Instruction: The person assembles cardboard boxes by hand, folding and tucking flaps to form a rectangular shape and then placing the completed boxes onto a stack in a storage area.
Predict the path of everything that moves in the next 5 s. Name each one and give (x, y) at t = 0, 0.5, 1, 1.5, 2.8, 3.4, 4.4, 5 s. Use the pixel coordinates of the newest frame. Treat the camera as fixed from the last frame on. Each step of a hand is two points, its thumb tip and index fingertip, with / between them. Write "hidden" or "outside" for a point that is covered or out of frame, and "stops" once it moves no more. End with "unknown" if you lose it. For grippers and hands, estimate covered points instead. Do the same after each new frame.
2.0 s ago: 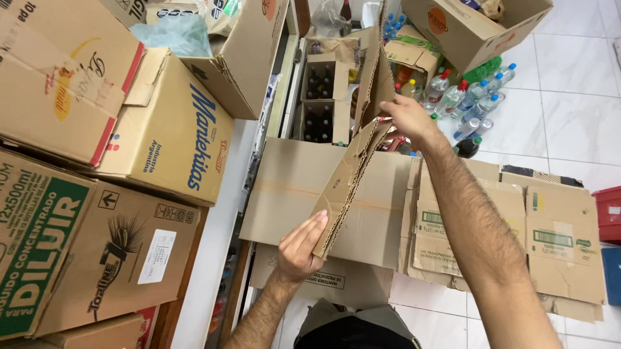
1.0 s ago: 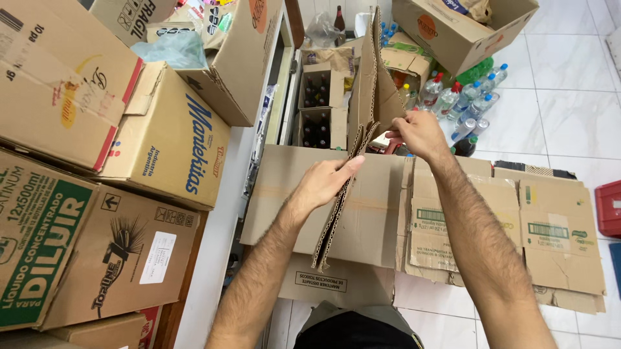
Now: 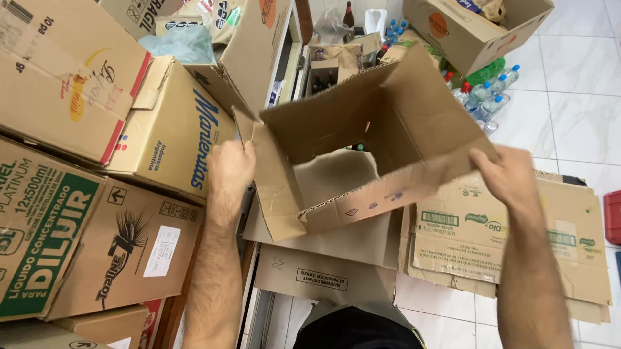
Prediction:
brown cardboard box with blue print: (359, 145) (371, 151) (364, 156) (376, 161) (361, 179) (356, 185) (350, 186) (349, 178)
left hand: (248, 143)/(244, 163) (278, 139)/(278, 142) (306, 194)/(305, 120) (346, 227)/(325, 194) (358, 161)/(326, 130) (332, 145)/(328, 151) (319, 149)/(316, 150) (335, 157)/(330, 151)
right hand: (474, 153)/(490, 170) (471, 164)/(488, 108) (395, 102)/(393, 86) (389, 91)/(398, 79) (391, 119)/(405, 98) (397, 139)/(399, 143) (391, 154)/(380, 143) (387, 148)/(381, 138)

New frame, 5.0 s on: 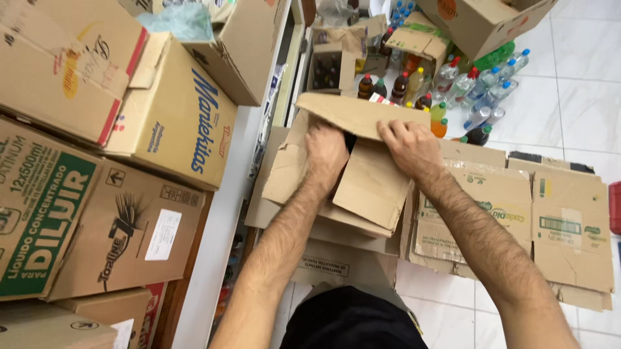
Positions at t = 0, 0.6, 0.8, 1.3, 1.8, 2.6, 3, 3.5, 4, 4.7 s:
brown cardboard box with blue print: (349, 165) (346, 169) (346, 167) (345, 167) (348, 170) (346, 172) (349, 183) stops
left hand: (334, 143)/(330, 138) (314, 144)/(323, 143) (320, 143)/(328, 143) (317, 146)/(324, 144) (320, 151)/(327, 149) (318, 153)/(326, 152) (328, 163)/(332, 163) (320, 156)/(326, 154) (332, 165)/(338, 167) (328, 159)/(332, 159)
right hand: (388, 134)/(382, 124) (392, 146)/(381, 134) (356, 161)/(353, 132) (352, 148)/(336, 135) (359, 152)/(350, 144) (345, 136)/(351, 133) (329, 129)/(326, 118) (323, 132)/(317, 120) (330, 141)/(316, 111) (329, 125)/(328, 108)

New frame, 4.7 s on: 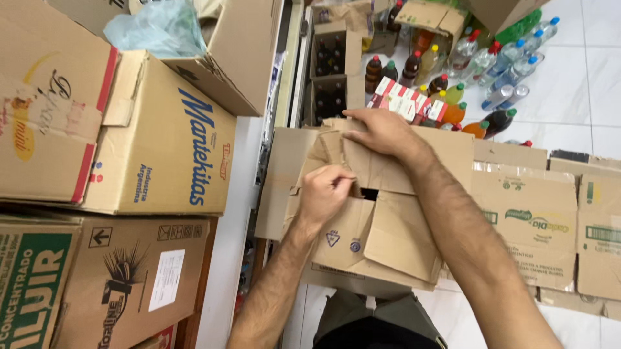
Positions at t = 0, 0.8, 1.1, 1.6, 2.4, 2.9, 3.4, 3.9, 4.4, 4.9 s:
brown cardboard box with blue print: (374, 199) (372, 200) (383, 200) (399, 143) (364, 173) (383, 188) (385, 185) (381, 183) (373, 184) (370, 194)
left hand: (349, 178)/(354, 178) (338, 157)/(312, 129) (345, 187)/(326, 163) (291, 254)/(270, 182) (280, 177)/(277, 169) (320, 251)/(329, 193) (359, 259)/(359, 202) (355, 248)/(359, 233) (362, 199)/(356, 168) (355, 165)/(346, 154)
right hand: (347, 134)/(344, 113) (385, 126)/(386, 105) (417, 203)/(456, 185) (454, 231)/(471, 191) (477, 173)/(458, 154) (449, 141)/(430, 117) (447, 139)/(433, 111) (429, 146)/(422, 117) (411, 140)/(412, 122) (378, 137)/(379, 135)

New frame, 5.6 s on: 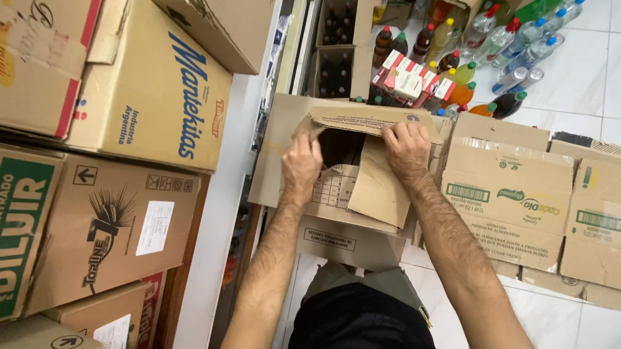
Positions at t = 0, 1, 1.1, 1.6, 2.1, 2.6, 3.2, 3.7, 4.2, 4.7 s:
brown cardboard box with blue print: (357, 167) (358, 172) (358, 174) (344, 217) (332, 330) outside outside outside outside outside
left hand: (312, 140)/(308, 135) (312, 174)/(295, 158) (313, 181)/(295, 166) (301, 273)/(272, 256) outside outside outside outside outside outside
right hand: (387, 128)/(388, 132) (408, 170)/(421, 156) (407, 171)/(419, 156) (392, 199)/(391, 174) (338, 321)/(321, 297) outside outside outside outside outside

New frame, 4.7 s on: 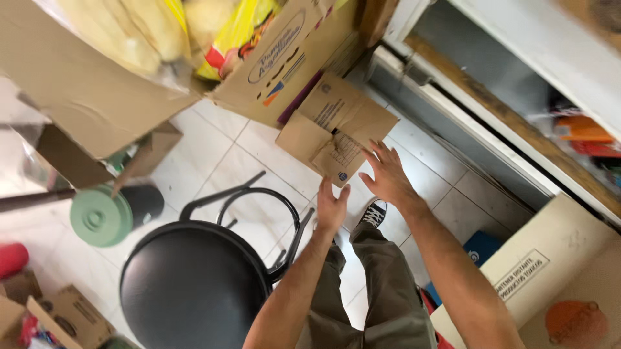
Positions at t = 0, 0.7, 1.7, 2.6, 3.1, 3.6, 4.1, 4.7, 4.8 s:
left hand: (348, 181)/(331, 171) outside outside outside outside outside outside outside outside
right hand: (359, 174)/(361, 151) outside outside outside outside outside outside outside outside

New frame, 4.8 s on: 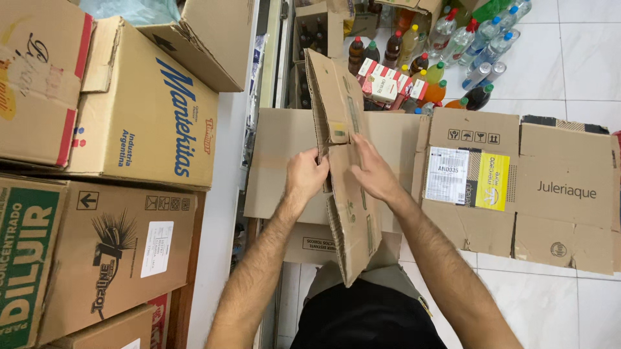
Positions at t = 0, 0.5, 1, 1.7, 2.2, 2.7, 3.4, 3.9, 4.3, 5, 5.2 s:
cardboard box with green Cada Día print: (344, 170) (353, 166) (355, 162) (366, 162) (364, 157) (351, 153) (365, 161) (363, 164) (355, 165) (356, 161) (357, 157)
left hand: (327, 159)/(322, 167) (336, 163)/(335, 172) (303, 193)/(300, 174) (357, 255)/(350, 201) (354, 215)/(344, 211) (354, 167)/(322, 136) (347, 144)/(325, 130) (339, 141)/(321, 135) (342, 158)/(313, 147) (340, 182)/(326, 166) (357, 193)/(327, 155)
right hand: (352, 167)/(352, 134) (356, 185)/(362, 148) (411, 140)/(408, 96) (395, 121)/(383, 91) (400, 118)/(386, 90) (350, 126)/(390, 90) (373, 118)/(369, 113) (367, 138)/(371, 126) (383, 130)/(394, 126) (372, 176)/(383, 160) (359, 185)/(387, 151)

